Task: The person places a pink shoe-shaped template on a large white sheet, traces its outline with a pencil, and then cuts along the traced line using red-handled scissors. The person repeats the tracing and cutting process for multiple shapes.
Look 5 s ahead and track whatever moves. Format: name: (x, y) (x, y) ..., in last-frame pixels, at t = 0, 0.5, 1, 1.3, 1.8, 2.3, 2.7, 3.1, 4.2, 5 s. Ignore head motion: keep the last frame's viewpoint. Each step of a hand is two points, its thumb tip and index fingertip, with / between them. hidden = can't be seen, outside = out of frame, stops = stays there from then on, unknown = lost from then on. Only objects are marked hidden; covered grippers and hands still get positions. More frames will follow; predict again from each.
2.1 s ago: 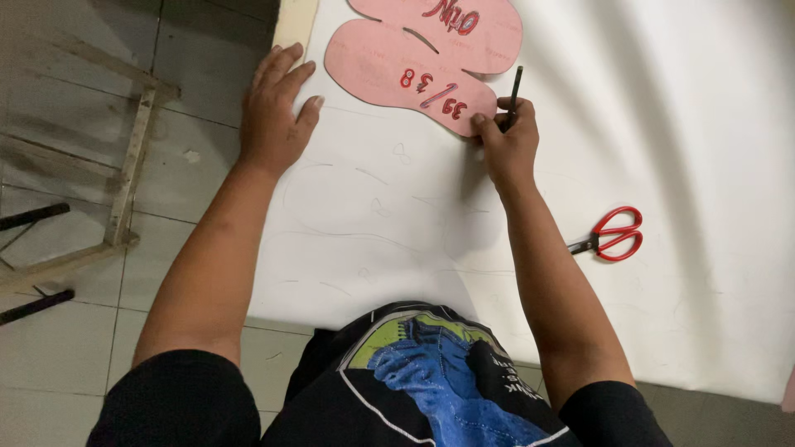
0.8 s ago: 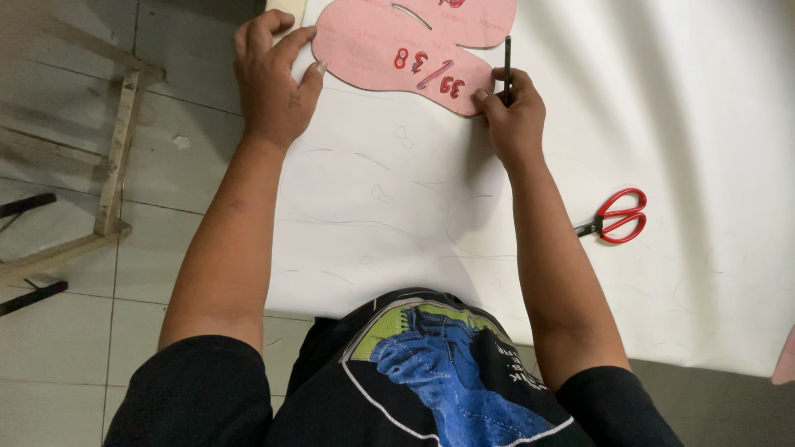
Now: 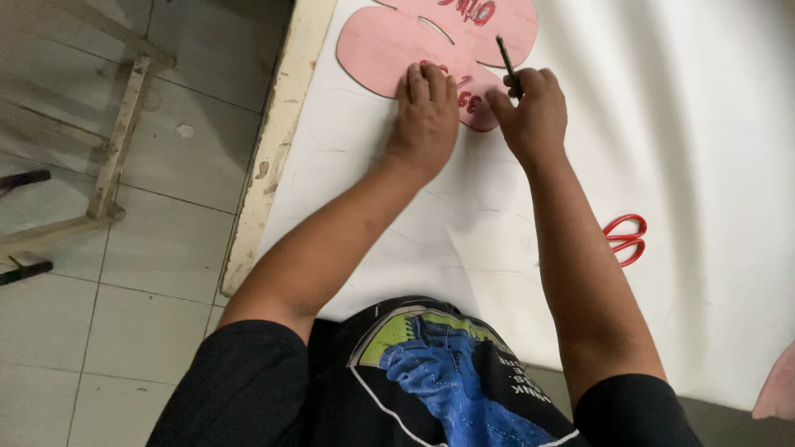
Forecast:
dark pencil: (509, 67) (428, 61) (364, 55) outside outside outside (594, 11) (527, 61) (510, 71) (497, 13)
left hand: (440, 105)/(437, 81) (472, 107)/(468, 84) (480, 110)/(476, 87) (467, 110)/(464, 82) (457, 84)/(443, 59) (438, 77)/(488, 36) (469, 97)/(495, 47) (461, 96)/(460, 90) (437, 66)/(445, 62) (439, 79)/(446, 69)
right hand: (491, 86)/(509, 81) (408, 85)/(421, 88) (359, 76)/(372, 71) (339, 14)/(343, 8) outside unknown

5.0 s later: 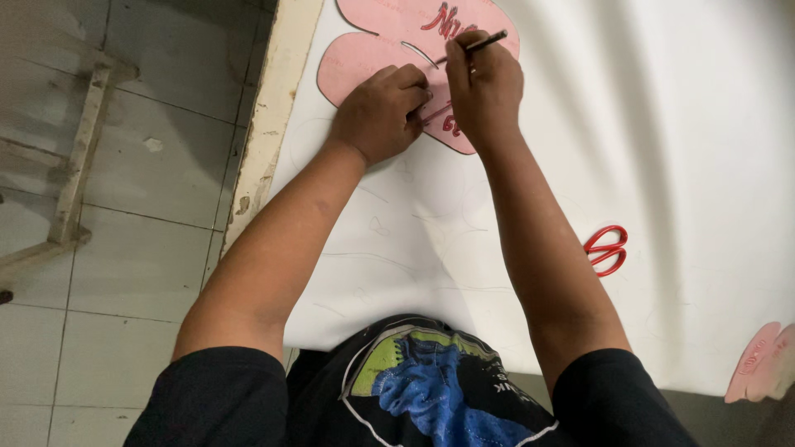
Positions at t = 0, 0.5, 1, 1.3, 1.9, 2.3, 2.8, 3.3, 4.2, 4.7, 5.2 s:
dark pencil: (472, 48) (501, 135) (487, 149) (487, 149) (487, 149) (487, 149) (487, 149) (487, 149) (520, 160) (505, 171) (525, 125)
left hand: (418, 112)/(425, 102) (410, 113)/(419, 101) (392, 254)/(401, 229) (359, 300)/(364, 275) (454, 288)/(453, 274) (348, 407)/(350, 387) (317, 417)/(319, 411) (446, 295)/(445, 278) (508, 199)/(518, 181) (367, 86)/(302, 28) (376, 89)/(347, 69)
right hand: (451, 43)/(453, 49) (482, 126)/(502, 145) (487, 260)/(516, 240) (490, 332)/(502, 322) (474, 424)/(470, 423) outside/(473, 444) outside (542, 378)/(542, 361) (665, 112)/(694, 90) (519, 180)/(523, 170) (522, 150)/(519, 139)

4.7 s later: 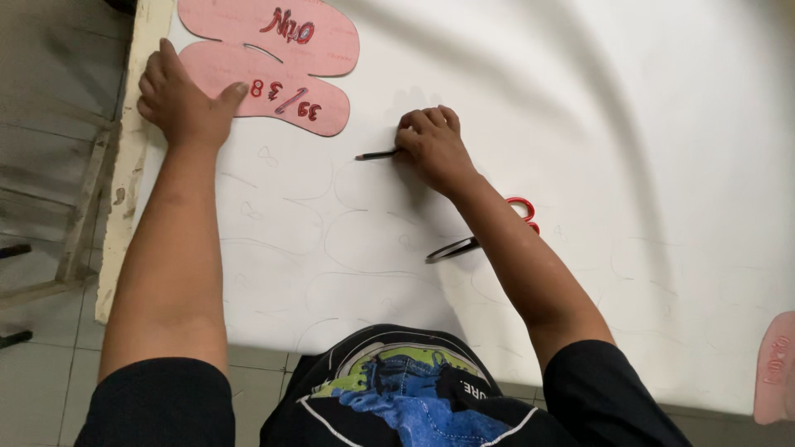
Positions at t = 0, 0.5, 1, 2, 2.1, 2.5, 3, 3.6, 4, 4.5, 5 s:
pink shoe template marked 39/38: (265, 56) (283, 62) (374, 88) (434, 107) stops
dark pencil: (393, 153) (399, 106) (466, 110) (524, 140) (524, 139) (526, 142) (525, 142) (525, 142) (525, 140) (525, 139) (504, 143)
left hand: (243, 88)/(164, 40) (249, 88)/(216, 73) (258, 114)/(236, 86) (317, 133)/(312, 112) (289, 128)/(287, 112) (330, 140)/(322, 120) (364, 151)/(354, 129) (362, 151)/(355, 133) (363, 150)/(355, 132) (362, 149)/(355, 132) (455, 192)/(449, 152)
right hand: (402, 158)/(401, 147) (389, 125)/(393, 118) (439, 131)/(447, 126) (495, 157)/(501, 153) (495, 157)/(501, 154) (495, 159)/(504, 157) (497, 157)/(503, 158) (499, 160)/(503, 160) (498, 157)/(503, 158) (498, 157)/(502, 160) (497, 155)/(509, 150)

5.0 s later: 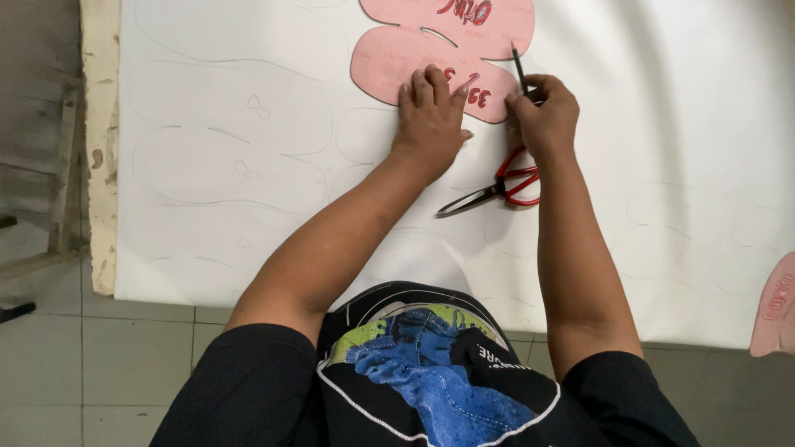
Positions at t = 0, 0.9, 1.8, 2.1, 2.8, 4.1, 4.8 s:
dark pencil: (520, 75) (410, 78) outside outside (559, 48) (509, 58) (499, 28)
left hand: (466, 134)/(458, 89) (469, 103)/(469, 83) (472, 131)/(450, 76) (472, 131)/(454, 75) (474, 140)/(463, 84) (438, 89)/(443, 81) (444, 89)/(445, 80)
right hand: (513, 89)/(526, 82) (394, 87)/(400, 91) outside outside (540, 42)/(543, 45) (489, 51)/(485, 52) (480, 21)/(483, 27)

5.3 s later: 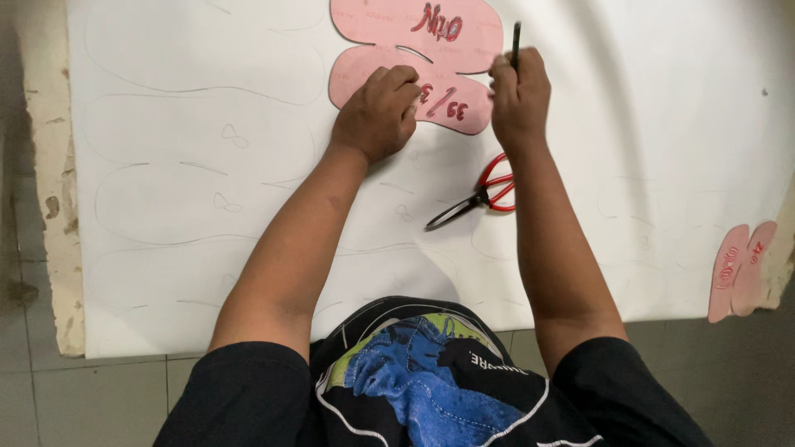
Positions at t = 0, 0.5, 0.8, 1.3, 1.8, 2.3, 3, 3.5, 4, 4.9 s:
pink shoe template marked 39/38: (415, 56) (415, 56) (415, 56) (415, 56) (415, 56) (415, 56) (551, 89) (560, 93) stops
dark pencil: (515, 55) (499, 195) (564, 165) (675, 89) (681, 87) (515, 100) (623, 121) (630, 126) (626, 129) (616, 130)
red-handled scissors: (482, 196) (467, 237) stops
left hand: (410, 108)/(415, 97) (412, 106)/(414, 101) (417, 119)/(414, 95) (409, 125)/(397, 93) (419, 122)/(402, 87) (425, 121)/(401, 79) (418, 120)/(394, 83) (487, 139)/(483, 113) stops
right hand: (498, 65)/(496, 70) (491, 206)/(503, 188) (558, 175)/(573, 151) (659, 92)/(673, 84) (675, 86)/(706, 71) (515, 101)/(512, 87) (592, 131)/(600, 125) (596, 134)/(607, 129) (596, 138)/(606, 134) (593, 138)/(604, 136)

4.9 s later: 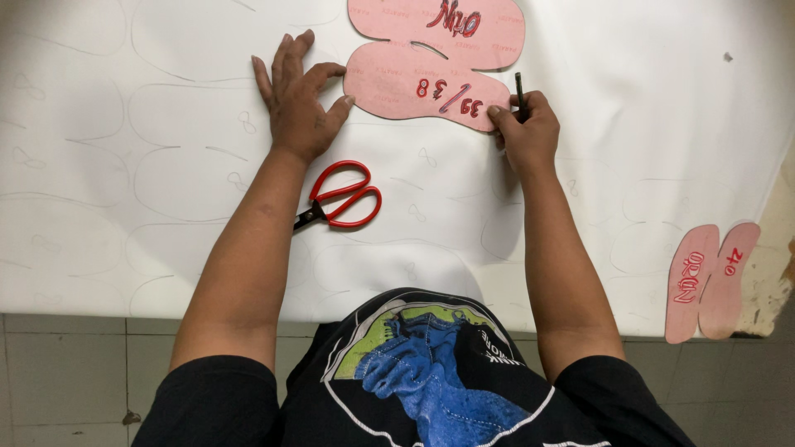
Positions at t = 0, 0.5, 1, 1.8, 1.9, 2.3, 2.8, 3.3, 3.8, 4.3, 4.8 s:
dark pencil: (520, 98) (514, 98) (499, 50) (380, 94) (369, 86) (402, 12) outside outside (519, 72) (531, 129) (475, 116)
left hand: (354, 101)/(346, 80) (374, 104)/(387, 96) (468, 158)/(464, 103) (469, 134)/(470, 105) (468, 135)/(466, 105) (465, 156)/(459, 114) (447, 102)/(450, 84) (422, 118)/(492, 63) (456, 96)/(469, 67) (447, 109)/(437, 55) (450, 104)/(434, 66)
right hand: (494, 108)/(509, 106) (492, 108)/(509, 112) (474, 66)/(477, 68) (376, 107)/(391, 106) (361, 101)/(375, 99) (381, 21)/(393, 26) outside outside (507, 69)/(508, 68) (516, 124)/(520, 124) (464, 110)/(461, 109)

